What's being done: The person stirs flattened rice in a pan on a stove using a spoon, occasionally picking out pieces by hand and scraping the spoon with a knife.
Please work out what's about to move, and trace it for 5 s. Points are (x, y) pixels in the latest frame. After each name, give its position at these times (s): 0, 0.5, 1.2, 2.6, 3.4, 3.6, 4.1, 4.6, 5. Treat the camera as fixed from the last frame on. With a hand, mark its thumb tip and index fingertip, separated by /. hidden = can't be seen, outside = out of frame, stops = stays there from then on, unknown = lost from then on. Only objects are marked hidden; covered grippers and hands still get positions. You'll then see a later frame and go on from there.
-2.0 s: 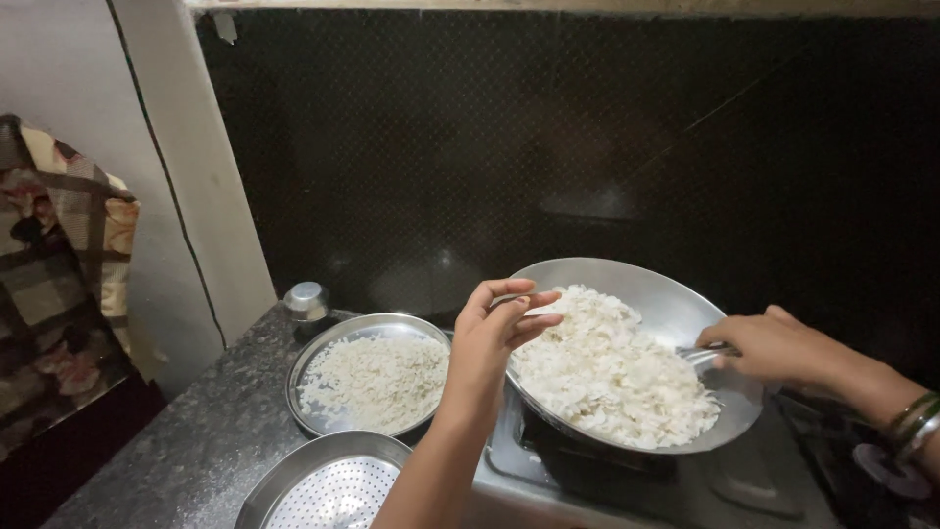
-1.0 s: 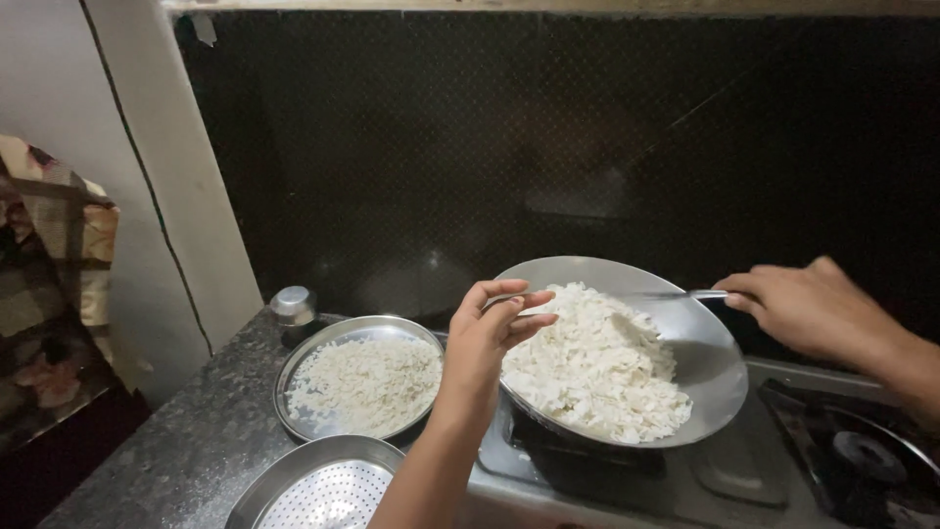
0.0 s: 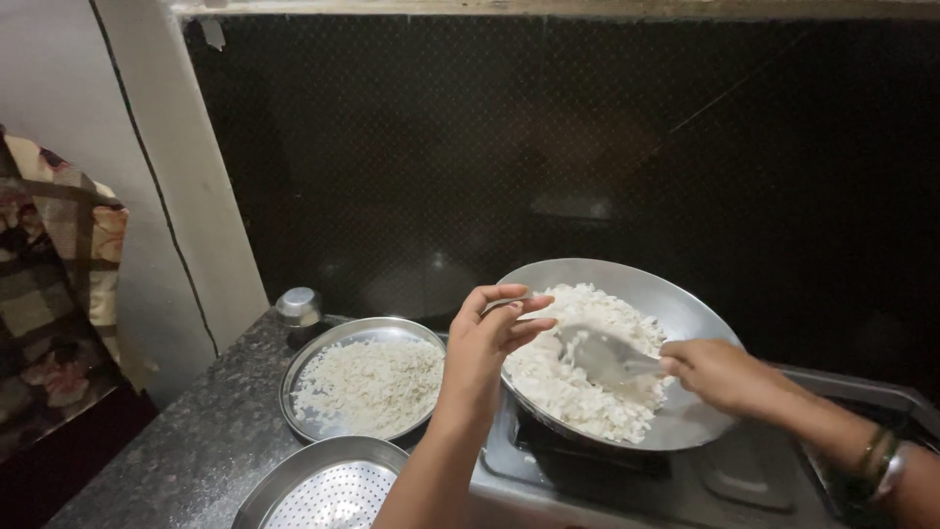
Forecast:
steel serving spoon: (618, 360) (658, 334) (672, 296) (671, 334) (646, 357) (671, 340) (681, 286) (667, 283) (670, 275)
left hand: (510, 303)/(522, 292) (505, 303)/(517, 291) (489, 308)/(502, 294) (486, 313)/(499, 299) (533, 324)/(527, 310) (554, 338)/(542, 320) (598, 365)/(615, 348) (604, 349)/(611, 351) (611, 312)/(612, 309)
right hand: (662, 362)/(664, 376) (718, 339)/(718, 349) (748, 296)/(724, 285) (701, 332)/(681, 324) (682, 358)/(686, 378) (721, 350)/(717, 371) (733, 320)/(731, 337) (713, 320)/(704, 329) (715, 326)/(674, 338)

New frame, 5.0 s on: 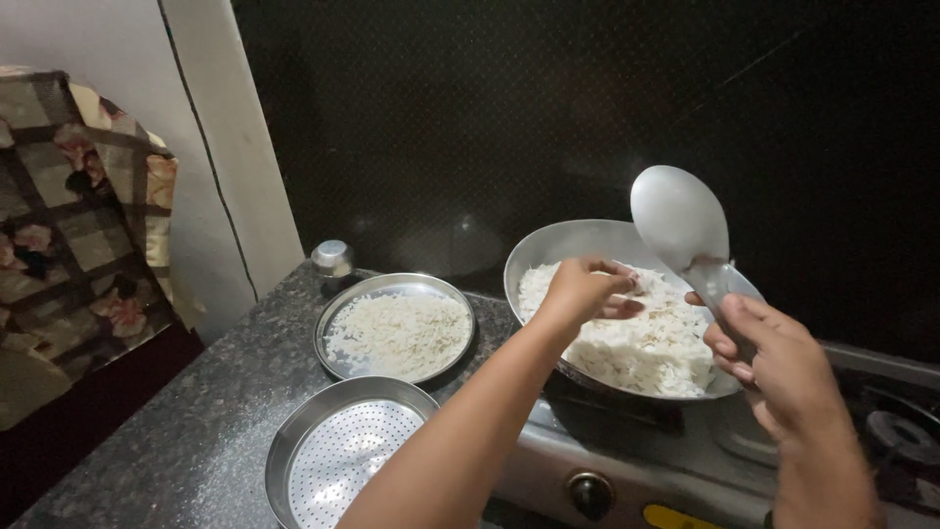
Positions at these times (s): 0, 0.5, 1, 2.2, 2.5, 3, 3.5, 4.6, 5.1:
steel serving spoon: (693, 244) (691, 250) (678, 259) (665, 269) (675, 262) (661, 277) (699, 254) (673, 285) (620, 335)
left hand: (631, 280)/(633, 279) (621, 287)/(629, 274) (625, 292)/(629, 288) (632, 294)/(628, 289) (618, 291)/(623, 276) (593, 278)/(585, 285) (559, 253)/(561, 258) (564, 259)/(572, 250) (556, 246)/(563, 236)
right hand: (736, 297)/(693, 308) (728, 303)/(692, 306) (709, 312)/(676, 309) (697, 322)/(671, 323) (704, 321)/(669, 307) (693, 291)/(685, 310) (766, 296)/(755, 256) (716, 296)/(720, 317) (674, 342)/(655, 334)

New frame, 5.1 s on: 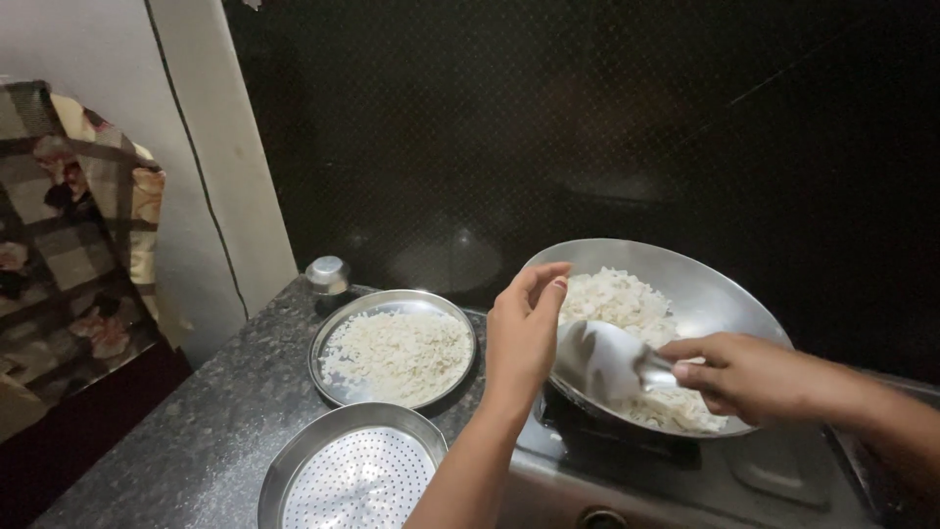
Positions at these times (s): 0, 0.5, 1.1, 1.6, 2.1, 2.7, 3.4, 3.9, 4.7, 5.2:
steel serving spoon: (623, 363) (655, 391) (663, 322) (759, 304) (689, 372) (674, 312) (766, 312) (638, 281) (676, 332) (694, 271)
left hand: (558, 279)/(565, 266) (557, 276)/(564, 263) (559, 278)/(565, 265) (560, 282)/(569, 269) (556, 286)/(564, 273) (552, 283)/(560, 270) (547, 284)/(558, 273) (518, 287)/(529, 278) stops
right hand: (680, 373)/(659, 361) (710, 392)/(698, 385) (756, 343)/(709, 315) (830, 327)/(803, 293) (718, 379)/(713, 368) (726, 327)/(721, 338) (838, 316)/(818, 297) (676, 283)/(668, 271) (736, 302)/(721, 301) (772, 275)/(741, 260)

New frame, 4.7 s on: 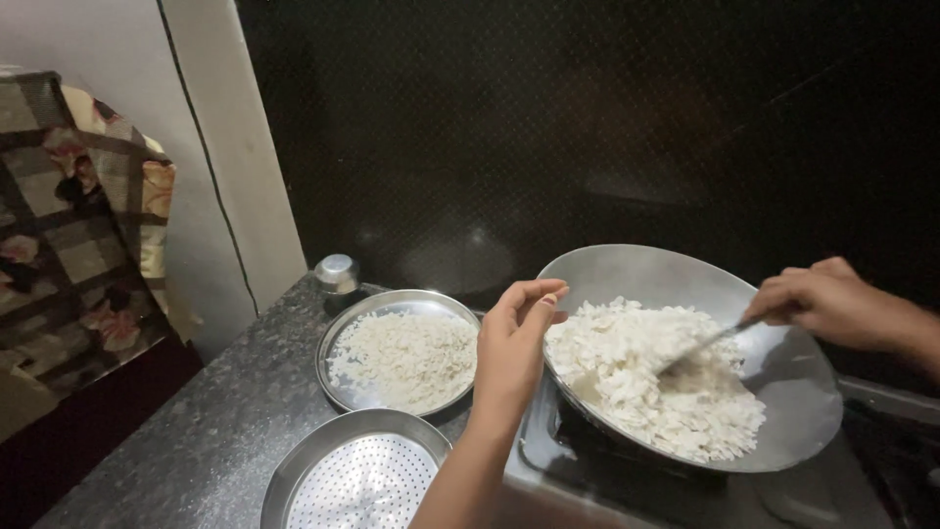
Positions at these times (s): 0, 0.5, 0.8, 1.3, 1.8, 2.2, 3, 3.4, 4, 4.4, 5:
steel serving spoon: (702, 348) (724, 284) (740, 355) (675, 345) (682, 287) (648, 275) (656, 285) (683, 299) (673, 328) (693, 294) (670, 314)
left hand: (549, 297)/(562, 285) (544, 299)/(556, 289) (546, 299)/(557, 286) (552, 299)/(563, 286) (603, 313)/(609, 297) (691, 323)/(673, 337) (725, 373)/(653, 350) (749, 405)/(674, 372) (743, 440)/(673, 402) (756, 393)/(696, 366) (655, 328)/(637, 325)
right hand: (771, 320)/(753, 318) (812, 291)/(776, 274) (770, 360)/(761, 348) (725, 350)/(730, 370) (750, 339)/(739, 302) (691, 353)/(686, 297) (674, 392)/(658, 336) (720, 416)/(682, 365) (677, 462)/(665, 398) (708, 426)/(724, 326) (742, 384)/(723, 370)

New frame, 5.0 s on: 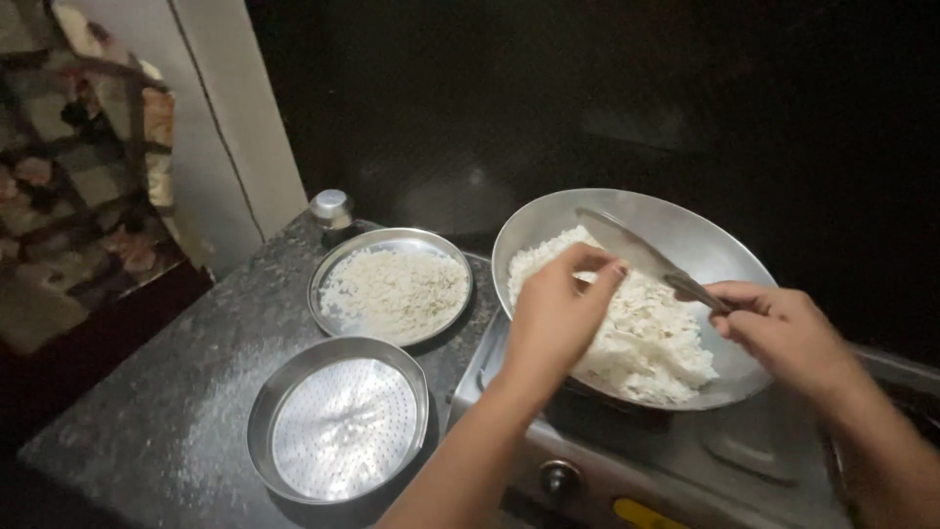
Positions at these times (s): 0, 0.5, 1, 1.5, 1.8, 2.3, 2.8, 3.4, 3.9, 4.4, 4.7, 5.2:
steel serving spoon: (654, 260) (692, 268) (695, 270) (769, 326) (746, 370) (704, 314) (633, 345) (631, 346) (701, 357) (713, 263) (747, 255) (665, 241)
left hand: (623, 266)/(611, 265) (562, 253)/(563, 250) (549, 255)/(552, 255) (541, 250)/(548, 251) (538, 252)/(547, 252) (538, 257)/(547, 258) (527, 249)/(536, 251) (523, 248)/(534, 249) (518, 249)/(531, 251) (520, 250)/(532, 253) (514, 252)/(529, 255) (506, 262)/(519, 262)
right hand: (715, 325)/(700, 313) (752, 305)/(774, 296) (768, 308)/(767, 277) (824, 366)/(831, 334) (791, 382)/(799, 369) (753, 330)/(754, 342) (700, 355)/(689, 355) (690, 359)/(691, 363) (763, 374)/(771, 360) (811, 306)/(786, 257) (829, 281)/(812, 247) (712, 257)/(695, 241)

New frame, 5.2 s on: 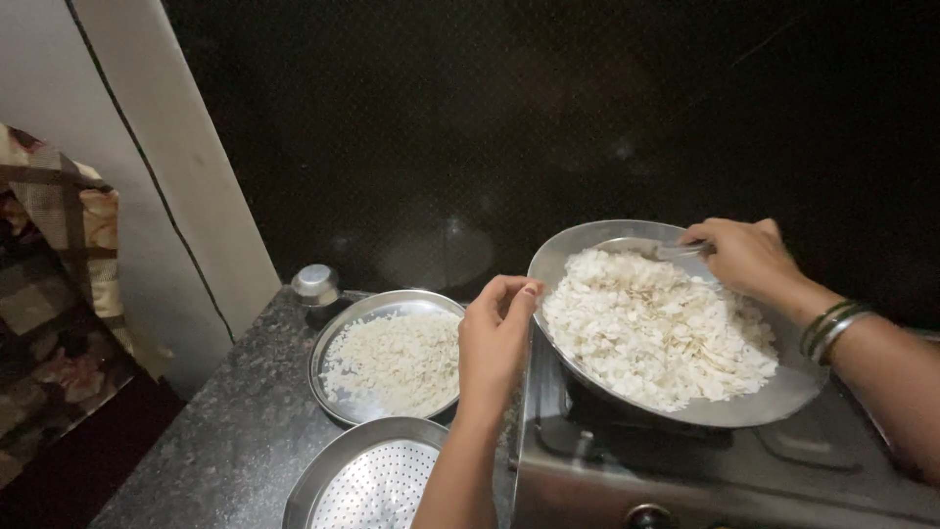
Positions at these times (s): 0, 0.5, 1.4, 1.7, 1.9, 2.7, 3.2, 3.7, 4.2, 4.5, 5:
steel serving spoon: (656, 250) (700, 291) (702, 320) (716, 283) (731, 286) (753, 367) (722, 295) (786, 345) (665, 356) (683, 307) (721, 262)
left hand: (529, 288)/(538, 287) (528, 293)/(538, 292) (544, 287)/(554, 288) (545, 285)/(555, 285) (547, 285)/(557, 283) (552, 280)/(563, 279) (553, 278)/(565, 278) (548, 279)/(559, 278) (544, 281)/(555, 278) (535, 283)/(547, 280) (544, 280)/(557, 281)
right hand: (704, 259)/(684, 246) (765, 266)/(749, 265) (729, 319)/(731, 319) (766, 285)/(770, 287) (797, 293)/(798, 272) (794, 369)/(787, 358) (792, 310)/(793, 317) (873, 342)/(855, 326) (720, 361)/(710, 352) (746, 329)/(738, 322) (813, 303)/(793, 253)

